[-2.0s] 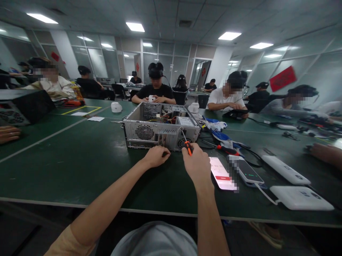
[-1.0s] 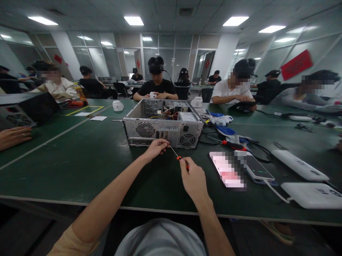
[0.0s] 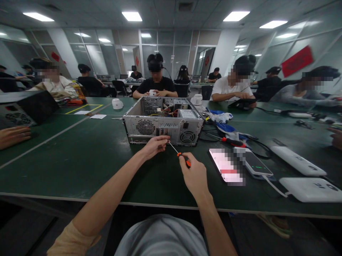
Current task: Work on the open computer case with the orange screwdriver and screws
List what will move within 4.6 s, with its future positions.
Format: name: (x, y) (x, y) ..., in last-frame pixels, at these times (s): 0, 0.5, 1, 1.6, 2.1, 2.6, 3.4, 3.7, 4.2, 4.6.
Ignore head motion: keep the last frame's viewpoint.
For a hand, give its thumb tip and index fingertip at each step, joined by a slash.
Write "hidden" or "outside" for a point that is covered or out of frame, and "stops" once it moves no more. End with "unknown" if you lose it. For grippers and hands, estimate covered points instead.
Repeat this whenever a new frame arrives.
orange and black screwdriver: (180, 154) (180, 155) (182, 157) (181, 162) (179, 161) (179, 161) (179, 161) (179, 162) (179, 161) (181, 159)
left hand: (168, 141)/(169, 138) (169, 142)/(170, 141) (175, 143)/(176, 143) (180, 150)/(179, 146) (182, 153)/(180, 144) (182, 155)/(180, 143) (181, 155)/(179, 144) (181, 155)/(180, 145) stops
right hand: (182, 157)/(180, 157) (185, 160)/(185, 158) (185, 166)/(185, 161) (183, 172)/(184, 166) (177, 169)/(180, 165) (177, 168)/(180, 164) (178, 168)/(180, 165) (177, 167)/(180, 165) (177, 165)/(180, 164) (180, 163)/(180, 166)

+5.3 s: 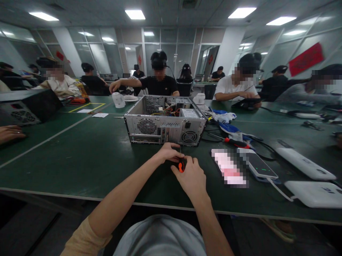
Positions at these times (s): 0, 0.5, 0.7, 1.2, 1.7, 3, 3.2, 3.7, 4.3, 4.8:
left hand: (184, 156)/(180, 147) (184, 159)/(181, 147) (184, 159)/(181, 147) (184, 158)/(180, 149) (186, 160)/(185, 152) (188, 160)/(186, 155) stops
right hand: (175, 165)/(183, 160) (180, 163)/(183, 166) (182, 162)/(183, 166) (175, 168)/(181, 167) (181, 163)/(182, 169) (178, 163)/(185, 163) (182, 164)/(186, 163) (179, 164)/(186, 163) (181, 164)/(185, 162) (182, 164)/(186, 162)

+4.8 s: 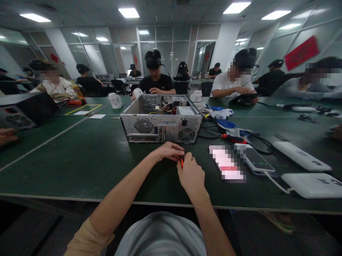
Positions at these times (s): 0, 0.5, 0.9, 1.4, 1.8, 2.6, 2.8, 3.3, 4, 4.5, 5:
right hand: (180, 162)/(184, 159) (177, 161)/(182, 161) (178, 162)/(182, 160) (174, 160)/(182, 160) (180, 160)/(183, 161) (179, 162)/(186, 160) (179, 160)/(184, 163) (173, 165)/(183, 158) (181, 159)/(182, 162) (176, 162)/(181, 165) (174, 163)/(181, 163)

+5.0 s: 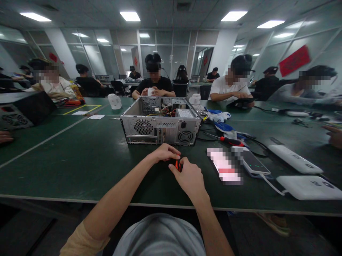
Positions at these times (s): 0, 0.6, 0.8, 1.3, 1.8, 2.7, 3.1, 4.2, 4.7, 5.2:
left hand: (181, 158)/(180, 155) (183, 157)/(180, 155) (181, 154)/(179, 149) (178, 151)/(177, 145) (182, 155)/(179, 152) (183, 155)/(181, 154) (181, 155)/(180, 155) (184, 157)/(175, 152) (182, 155)/(178, 155) (183, 155)/(181, 155)

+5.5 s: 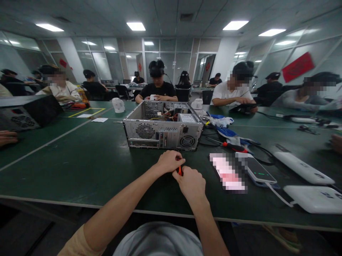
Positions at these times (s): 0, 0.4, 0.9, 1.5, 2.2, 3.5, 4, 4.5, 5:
left hand: (184, 160)/(182, 161) (179, 155)/(179, 155) (177, 155)/(179, 154) (186, 161)/(178, 159) (182, 158)/(180, 157) (182, 159)/(179, 156) (183, 159)/(176, 158) (181, 158)/(176, 153) (179, 158)/(176, 153)
right hand: (175, 170)/(181, 174) (175, 169)/(182, 175) (173, 170)/(180, 175) (177, 169)/(181, 173) (179, 170)/(182, 169) (178, 172)/(179, 166) (178, 172)/(179, 164) (176, 172)/(177, 164) (175, 171)/(174, 166)

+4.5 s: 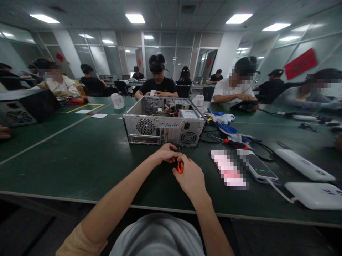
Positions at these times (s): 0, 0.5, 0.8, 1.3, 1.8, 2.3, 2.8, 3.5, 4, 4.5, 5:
right hand: (177, 168)/(178, 161) (176, 168)/(175, 163) (178, 171)/(174, 164) (175, 172)/(175, 162) (182, 171)/(184, 165) (179, 170)/(184, 160) (178, 165)/(183, 162) (181, 166)/(180, 161) (178, 159)/(183, 159) (181, 162)/(183, 161) (175, 163)/(180, 161)

